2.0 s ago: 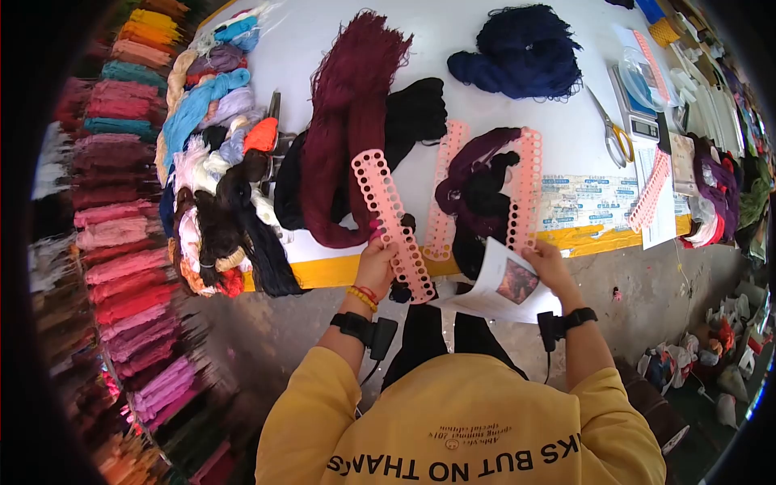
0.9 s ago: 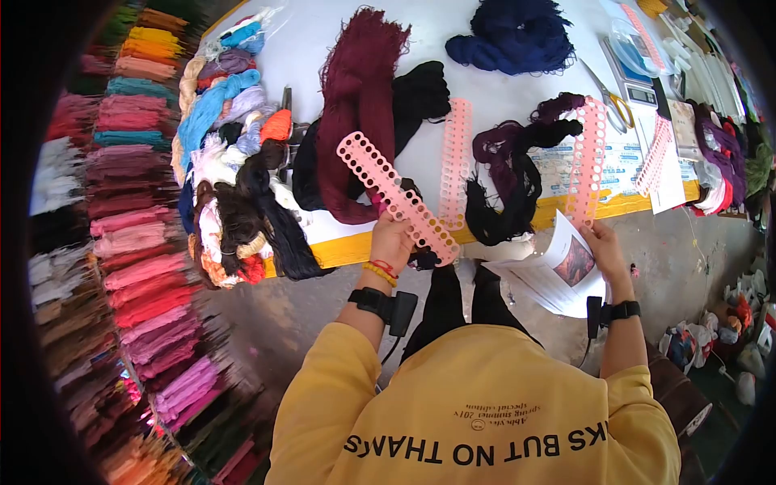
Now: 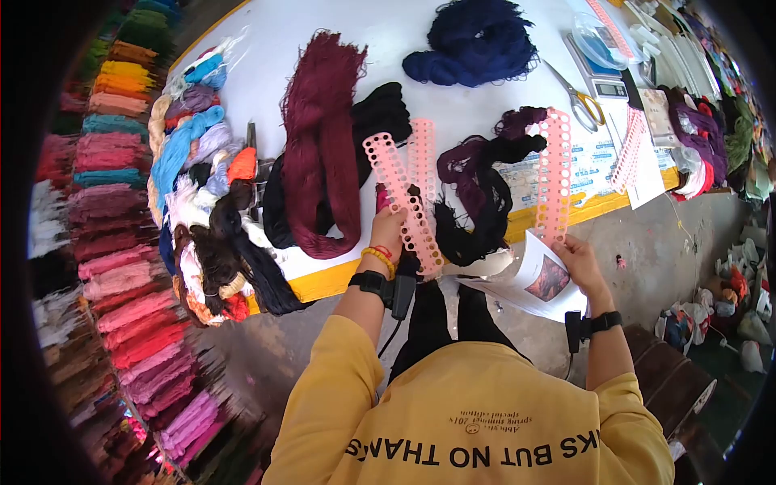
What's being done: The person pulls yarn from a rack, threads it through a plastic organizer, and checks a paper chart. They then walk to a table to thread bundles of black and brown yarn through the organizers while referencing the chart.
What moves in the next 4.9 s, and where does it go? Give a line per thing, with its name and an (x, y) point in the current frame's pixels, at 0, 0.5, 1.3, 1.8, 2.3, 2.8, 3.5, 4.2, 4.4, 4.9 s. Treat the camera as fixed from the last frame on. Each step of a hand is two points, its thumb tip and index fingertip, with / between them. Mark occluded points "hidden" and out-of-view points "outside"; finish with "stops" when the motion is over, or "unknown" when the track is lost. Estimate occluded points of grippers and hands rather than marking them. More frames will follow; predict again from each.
pink organizer with purple and black yarn: (554, 177) (561, 178) (551, 177) (554, 185) (557, 192) (599, 210) (701, 389) (739, 347) (750, 325) (767, 284)
pink organizer with magenta and dark yarn: (404, 204) (352, 211) (383, 200) (414, 171) (414, 180) (355, 238) (645, 443) (745, 302) (752, 294) (768, 258)
empty pink organizer: (422, 170) (422, 170) (422, 170) (422, 170) (423, 190) (387, 246) (654, 431) (746, 312) (754, 304) (768, 265)
printed paper chart: (531, 283) (538, 280) (535, 281) (537, 284) (535, 291) (547, 322) (642, 450) (707, 387) (724, 362) (754, 309)
left hand: (405, 211)/(406, 205) (348, 215)/(352, 212) (388, 211)/(390, 202) (427, 206)/(401, 197) (434, 212)/(400, 212) (384, 295)/(382, 272) (612, 463)/(622, 435) (738, 320)/(740, 312) (748, 307)/(749, 303) (765, 268)/(765, 265)
right hand: (555, 244)/(549, 242) (562, 242)/(554, 239) (554, 242)/(548, 240) (556, 248)/(550, 248) (559, 259)/(552, 258) (582, 288)/(573, 283) (672, 423)/(670, 416) (724, 370)/(721, 366) (736, 348)/(734, 344) (760, 302)/(757, 299)

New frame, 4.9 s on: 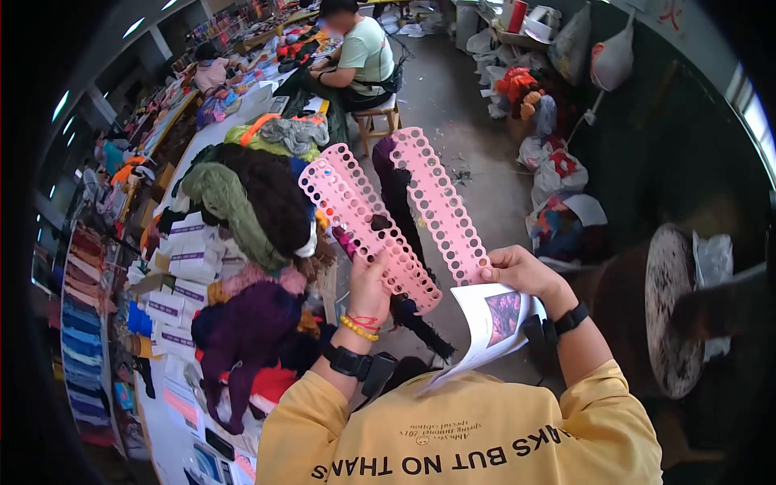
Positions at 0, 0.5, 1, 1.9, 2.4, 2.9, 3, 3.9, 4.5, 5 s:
pink organizer with purple and black yarn: (441, 206) (463, 75) (462, 30) (432, 5) (398, 4) outside outside (296, 13) hidden hidden
pink organizer with magenta and dark yarn: (359, 233) (419, 85) (443, 27) (422, 4) hidden hidden hidden hidden hidden hidden
empty pink organizer: (381, 221) (427, 74) (450, 21) hidden hidden hidden hidden hidden hidden hidden
printed paper chart: (487, 327) (489, 119) (480, 52) (463, 12) (436, 10) (407, 14) (403, 15) (330, 16) hidden hidden
left hand: (385, 252)/(382, 234) (432, 90)/(430, 86) (460, 32)/(458, 32) (432, 6)/(429, 6) (401, 4)/(397, 5) outside outside/(366, 0) (300, 12)/(297, 14) unknown
right hand: (483, 273)/(474, 278) (480, 94)/(477, 100) (475, 42)/(473, 45) (466, 3)/(465, 5) (433, 3)/(436, 6) (415, 14)/(419, 16) (406, 12)/(409, 14) (327, 14)/(330, 16) unknown

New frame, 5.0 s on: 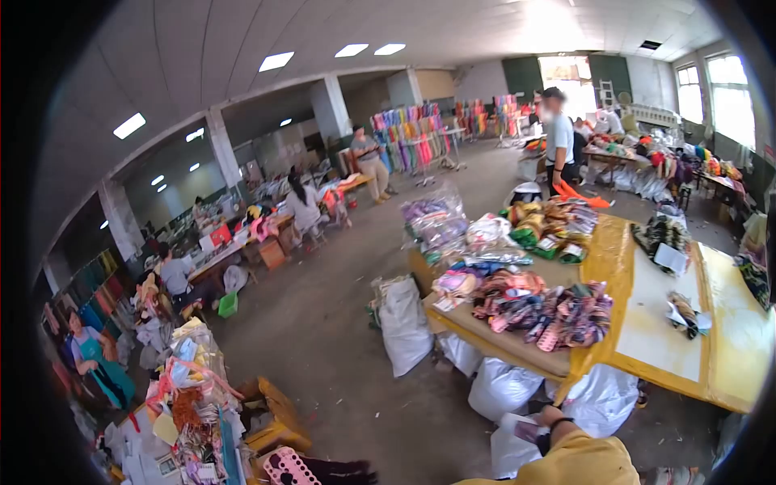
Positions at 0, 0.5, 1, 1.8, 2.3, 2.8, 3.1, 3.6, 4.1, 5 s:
pink organizer with purple and black yarn: hidden (259, 344) (267, 267) (293, 222) (304, 204) (319, 182) (333, 178) (352, 167) (376, 156) (381, 151)
pink organizer with magenta and dark yarn: hidden hidden hidden hidden hidden (314, 175) (327, 173) (339, 168) (348, 160) (358, 163)
empty pink organizer: hidden hidden hidden hidden hidden hidden hidden (340, 167) (349, 160) (359, 162)
printed paper chart: hidden (362, 354) (357, 256) (326, 215) (327, 201) (322, 190) (332, 184) (350, 173) (372, 164) (378, 154)

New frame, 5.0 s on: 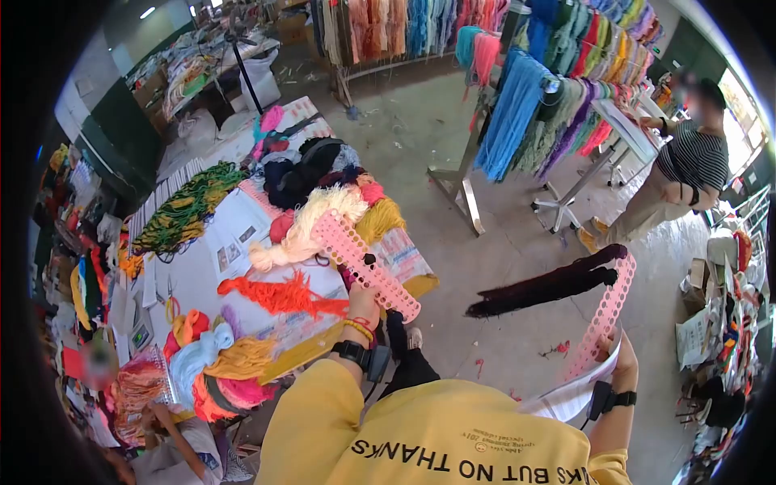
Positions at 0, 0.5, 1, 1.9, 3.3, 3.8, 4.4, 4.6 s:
pink organizer with purple and black yarn: (604, 315) (605, 221) (608, 208) (617, 195) (636, 146) (634, 137) (630, 137) (633, 128)
pink organizer with magenta and dark yarn: (366, 266) (369, 248) (375, 251) (381, 224) stops
empty pink organizer: (370, 263) (374, 241) (381, 245) (485, 189) hidden hidden hidden hidden
printed paper chart: (572, 390) (584, 297) (601, 277) (620, 259) (638, 196) (639, 176) (643, 179) (643, 168)
left hand: (378, 286)/(370, 273) (377, 261)/(375, 261) (384, 270)/(368, 273) (567, 178)/(565, 176) (625, 118)/(619, 128) (626, 120)/(624, 129) (625, 131)/(619, 128) (626, 118)/(623, 120)
right hand: (601, 335)/(599, 339) (602, 251)/(598, 250) (611, 226)/(610, 228) (624, 221)/(616, 220) (643, 168)/(638, 172) (637, 148)/(630, 150) (636, 147)/(629, 150) (637, 136)/(631, 142)

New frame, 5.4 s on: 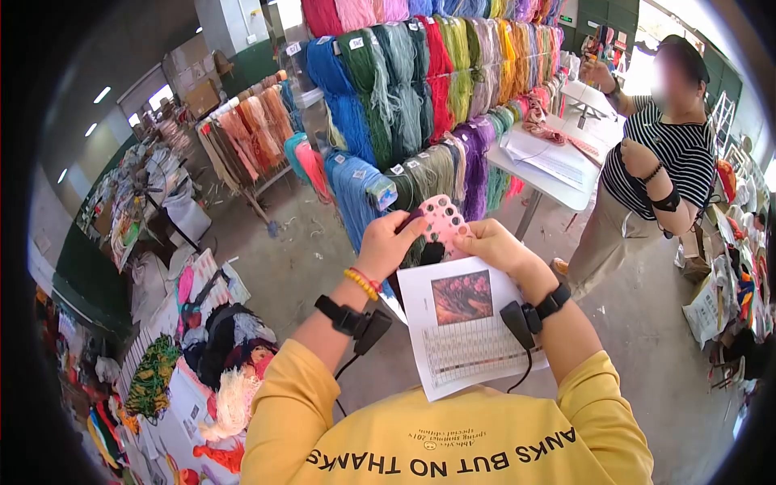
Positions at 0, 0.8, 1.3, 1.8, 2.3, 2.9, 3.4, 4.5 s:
pink organizer with purple and black yarn: (444, 226) (511, 182) (527, 189) (553, 194) (670, 262) (728, 266) (732, 235) (687, 224)
printed paper chart: (467, 323) (435, 264) (455, 265) (481, 265) (609, 303) (706, 307) (721, 276) (695, 229)
left hand: (424, 225)/(416, 224) (432, 321)/(434, 292) (432, 296)/(436, 276) (459, 289)/(461, 274) (603, 319)/(605, 308) (705, 298)/(701, 296) (720, 262)/(719, 260) (689, 236)/(687, 236)
right hand: (453, 239)/(449, 247) (506, 194)/(496, 199) (520, 205)/(506, 208) (551, 205)/(530, 211) (661, 278)/(648, 281) (731, 301)/(728, 297) (739, 275)/(738, 273) (709, 219)/(706, 216)

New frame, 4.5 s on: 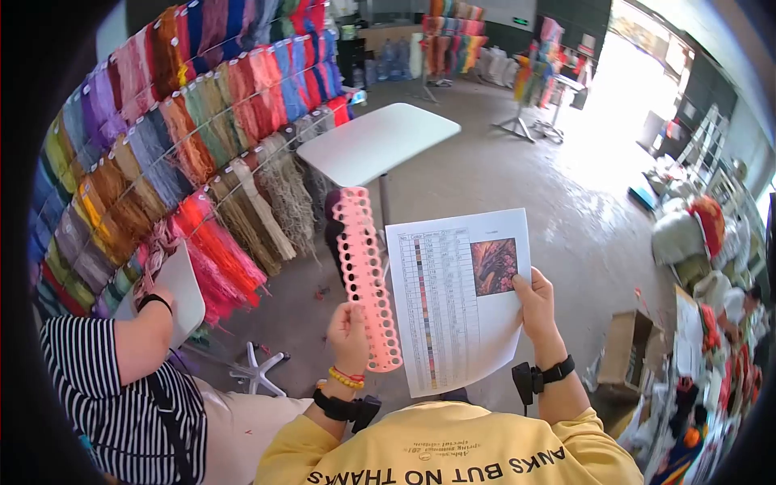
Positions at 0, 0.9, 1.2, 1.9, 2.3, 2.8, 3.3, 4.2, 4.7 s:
pink organizer with purple and black yarn: (366, 279) (344, 144) (356, 158) (339, 153) (344, 155) (343, 161) hidden hidden (346, 156)
printed paper chart: (458, 298) (400, 153) (397, 157) (386, 148) stops
brown yarn strand: hidden hidden hidden hidden hidden hidden hidden (153, 43) (239, 86)
left hand: (357, 307)/(362, 308) (345, 153)/(340, 149) (358, 161)/(353, 162) (331, 161)/(328, 162) (322, 167)/(318, 162) (324, 175)/(321, 166) (101, 155)/(97, 153) (161, 308)/(160, 316) (320, 166)/(319, 154)
right hand: (515, 276)/(509, 269) (420, 118)/(416, 121) (403, 124)/(404, 127) (356, 160)/(346, 155) (359, 159)/(350, 156) (244, 45)/(245, 43) (158, 54)/(159, 50) (152, 44)/(153, 45) (246, 83)/(244, 82)

